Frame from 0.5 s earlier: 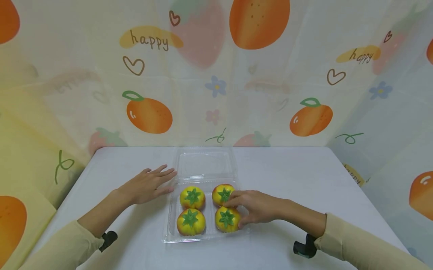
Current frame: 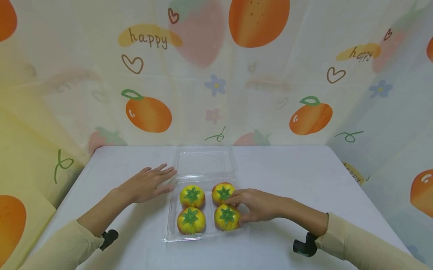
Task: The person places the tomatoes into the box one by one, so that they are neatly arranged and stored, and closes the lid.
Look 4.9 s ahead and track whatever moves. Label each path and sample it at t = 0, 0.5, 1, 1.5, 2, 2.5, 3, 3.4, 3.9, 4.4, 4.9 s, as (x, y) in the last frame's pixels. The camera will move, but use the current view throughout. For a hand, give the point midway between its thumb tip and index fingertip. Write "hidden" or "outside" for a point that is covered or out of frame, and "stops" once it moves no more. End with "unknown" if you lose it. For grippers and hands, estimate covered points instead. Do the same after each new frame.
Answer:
right hand: (226, 214) (232, 178) (234, 153) (229, 156) (232, 152) (236, 147) (237, 151) (240, 155) (242, 166) (244, 177) (244, 194)

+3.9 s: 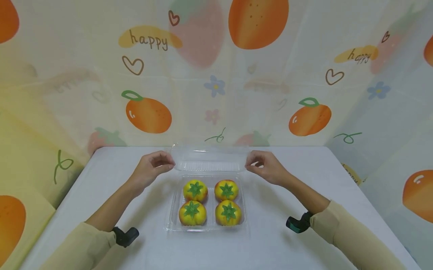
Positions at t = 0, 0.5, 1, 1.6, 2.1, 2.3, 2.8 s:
clear plastic clamshell box: (209, 191) (209, 197) stops
left hand: (170, 164) (167, 176) (165, 192) (167, 205) (169, 206) stops
right hand: (242, 167) (244, 178) (244, 194) (240, 200) stops

